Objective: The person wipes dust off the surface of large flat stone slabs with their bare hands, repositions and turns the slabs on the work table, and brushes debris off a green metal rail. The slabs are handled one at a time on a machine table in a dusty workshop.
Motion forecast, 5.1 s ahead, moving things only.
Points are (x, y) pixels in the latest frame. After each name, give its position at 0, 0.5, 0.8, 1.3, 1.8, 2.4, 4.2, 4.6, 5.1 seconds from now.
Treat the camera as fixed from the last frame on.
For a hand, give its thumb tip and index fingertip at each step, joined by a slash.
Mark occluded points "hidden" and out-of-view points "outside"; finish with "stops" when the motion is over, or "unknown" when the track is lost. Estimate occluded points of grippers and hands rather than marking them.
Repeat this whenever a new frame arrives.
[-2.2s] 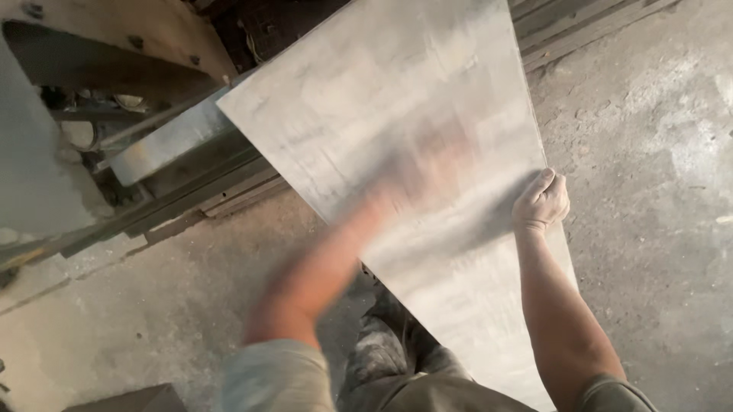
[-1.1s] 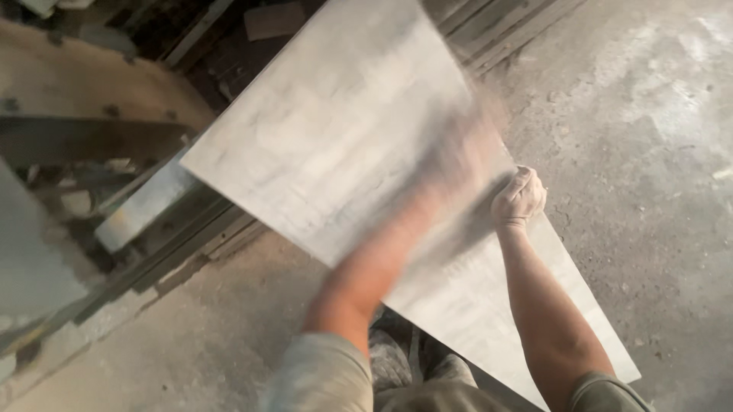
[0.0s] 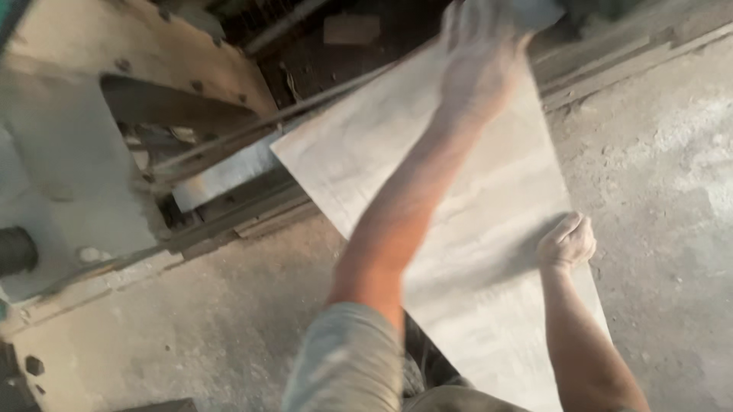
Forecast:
large flat grey panel with green underside: (475, 235) (462, 226) (461, 220) (462, 220) (457, 217) (463, 215) (475, 270) (483, 225) (470, 236)
small dark sandpaper piece: (529, 16) (282, 158) (308, 160) (312, 164) (434, 226) hidden (405, 365) (452, 340) hidden
left hand: (502, 56)/(493, 25) (324, 195)/(295, 171) (339, 166)/(307, 153) (331, 153)/(314, 152) (369, 163)/(348, 143) (330, 143)/(300, 132) (416, 359)/(414, 348) (436, 334)/(447, 333) (341, 147)/(335, 127)
right hand: (579, 201)/(571, 212) (576, 197)/(572, 203) (581, 199)/(574, 205) (580, 201)/(579, 199) (583, 204)/(583, 190) (579, 200)/(573, 208) (523, 267)/(544, 237) (432, 380)/(439, 346) (403, 212)/(413, 173)

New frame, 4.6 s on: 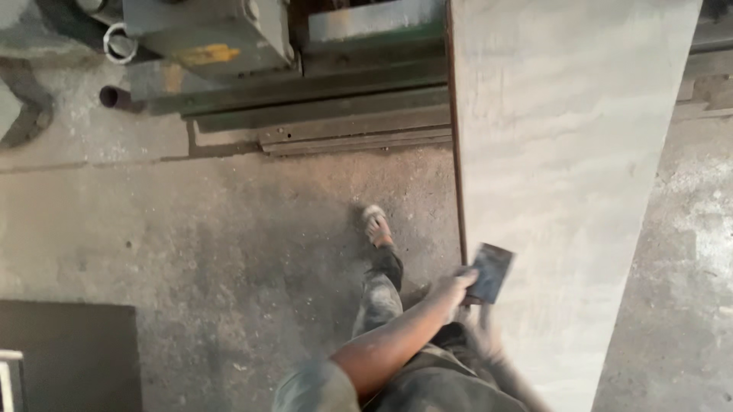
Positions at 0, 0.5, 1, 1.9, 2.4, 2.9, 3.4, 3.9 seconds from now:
large flat grey panel with green underside: (555, 172) (562, 162) (557, 161) (548, 154) (557, 141) (557, 148) (560, 155) (552, 159)
small dark sandpaper piece: (489, 272) hidden hidden hidden (541, 83) (528, 61) hidden hidden
left hand: (477, 263)/(484, 267) (499, 40)/(497, 25) outside/(498, 3) (507, 14)/(485, 28) outside outside (504, 1)/(491, 12) (501, 9)/(493, 11)
right hand: (467, 299)/(475, 275) (518, 123)/(541, 90) (569, 94)/(598, 74) unknown

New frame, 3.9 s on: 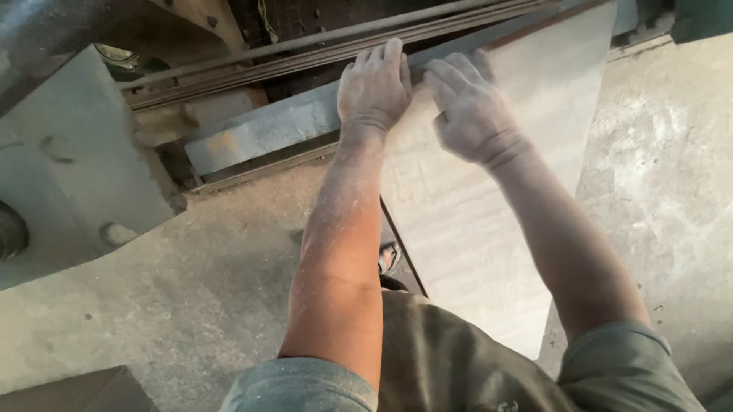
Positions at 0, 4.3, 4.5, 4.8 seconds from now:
large flat grey panel with green underside: (487, 200) hidden (463, 276) (466, 266)
right hand: (450, 113)/(454, 72) (412, 280)/(440, 287) (408, 222)/(439, 223) (467, 267)/(493, 276)

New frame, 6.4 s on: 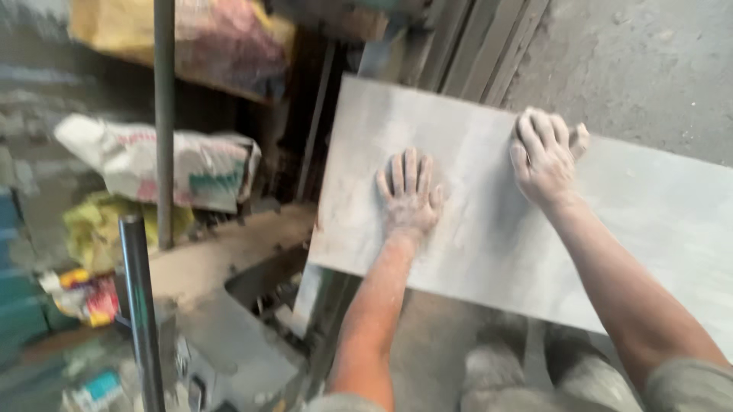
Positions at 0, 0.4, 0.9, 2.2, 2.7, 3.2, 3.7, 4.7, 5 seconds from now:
large flat grey panel with green underside: (578, 223) (590, 227) (712, 277) outside outside outside outside outside outside
left hand: (441, 186)/(428, 152) (439, 184)/(424, 149) (611, 146)/(619, 104) outside outside outside outside outside outside
right hand: (506, 140)/(512, 106) (412, 119)/(415, 91) outside outside outside outside outside outside outside

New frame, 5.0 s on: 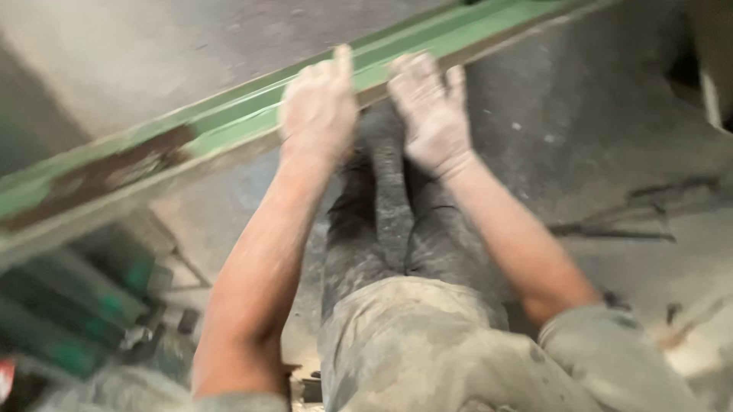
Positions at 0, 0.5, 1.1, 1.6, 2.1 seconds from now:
large flat grey panel with green underside: (218, 132) (229, 126) (240, 122) (237, 124) (231, 128)
left hand: (335, 91)/(333, 47) (354, 121)/(327, 101) (328, 120)/(314, 111) (324, 120)/(315, 115) (332, 111)/(326, 113)
right hand: (423, 112)/(408, 77) (552, 52)/outside (533, 64)/(552, 16) (564, 51)/(593, 7) (505, 94)/(509, 62)

